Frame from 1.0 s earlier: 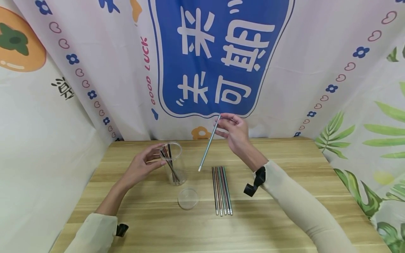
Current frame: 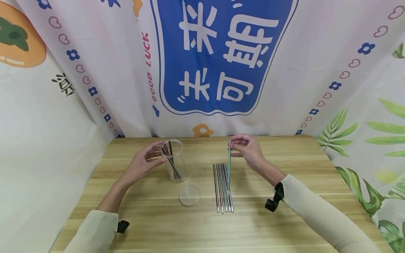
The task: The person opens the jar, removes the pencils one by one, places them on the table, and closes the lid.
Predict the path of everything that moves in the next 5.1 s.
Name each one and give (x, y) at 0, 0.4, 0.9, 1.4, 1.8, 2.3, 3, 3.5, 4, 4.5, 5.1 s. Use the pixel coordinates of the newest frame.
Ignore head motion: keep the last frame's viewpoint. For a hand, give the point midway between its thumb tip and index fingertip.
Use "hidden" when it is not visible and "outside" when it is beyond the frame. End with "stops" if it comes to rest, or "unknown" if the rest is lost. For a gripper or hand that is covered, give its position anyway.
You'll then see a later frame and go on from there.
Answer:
teal pencil: (229, 168) (235, 177) (235, 183) (235, 183) (234, 184) (233, 186) stops
right hand: (225, 143) (229, 152) (229, 158) (229, 159) (227, 160) (223, 162) (222, 164) (222, 165) (222, 166) (222, 164) (211, 156)

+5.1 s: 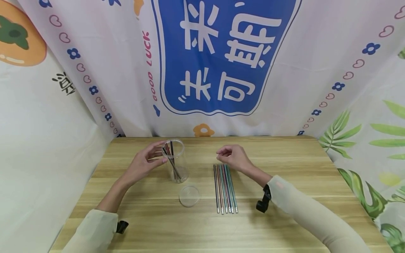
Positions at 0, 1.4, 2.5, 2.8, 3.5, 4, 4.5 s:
right hand: (212, 157) (175, 144) (162, 148) stops

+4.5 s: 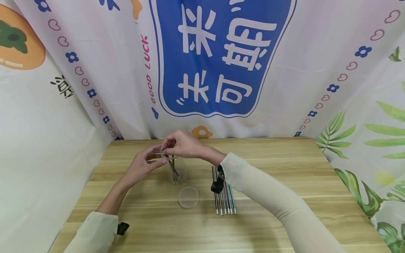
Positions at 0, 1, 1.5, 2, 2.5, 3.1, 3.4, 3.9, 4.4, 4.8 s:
dark blue striped pencil: (171, 164) (174, 156) (178, 146) (185, 136) (198, 128) (218, 144) (225, 149) (235, 162) (240, 178) (240, 183)
right hand: (158, 152) (168, 135) (178, 126) (191, 115) (208, 107) (220, 117) (224, 123) (229, 137) (232, 153) (233, 158)

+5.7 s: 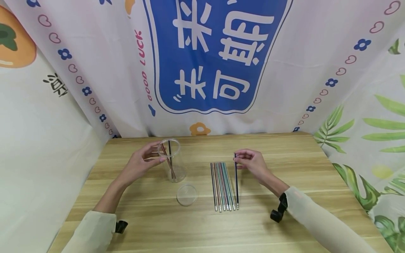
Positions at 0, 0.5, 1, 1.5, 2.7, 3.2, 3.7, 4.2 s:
right hand: (229, 157) (227, 158) (224, 161) (222, 163) (221, 165) (222, 163) (217, 160) (208, 157)

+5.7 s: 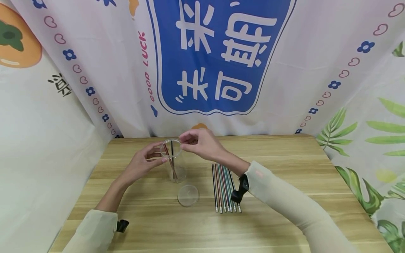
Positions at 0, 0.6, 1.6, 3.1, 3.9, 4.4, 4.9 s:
pink-red pencil: (170, 162) (170, 162) (170, 162) (171, 164) (171, 160) (172, 155) (175, 147)
right hand: (175, 144) (165, 143) (161, 146) (157, 150) (159, 145) (164, 138) (171, 129)

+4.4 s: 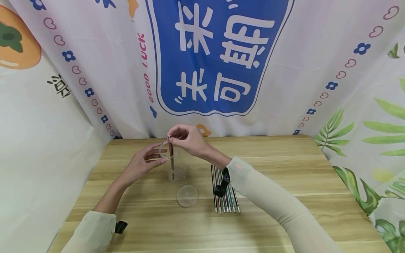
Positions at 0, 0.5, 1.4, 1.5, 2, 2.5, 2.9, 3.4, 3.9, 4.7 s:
pink-red pencil: (171, 156) (175, 148) (185, 132) (186, 131) (200, 130) (215, 140) (225, 151) (233, 163) (240, 174) (243, 183)
right hand: (163, 139) (171, 130) (192, 111) (195, 109) (211, 104) (222, 113) (228, 125) (231, 139) (234, 150) (237, 158)

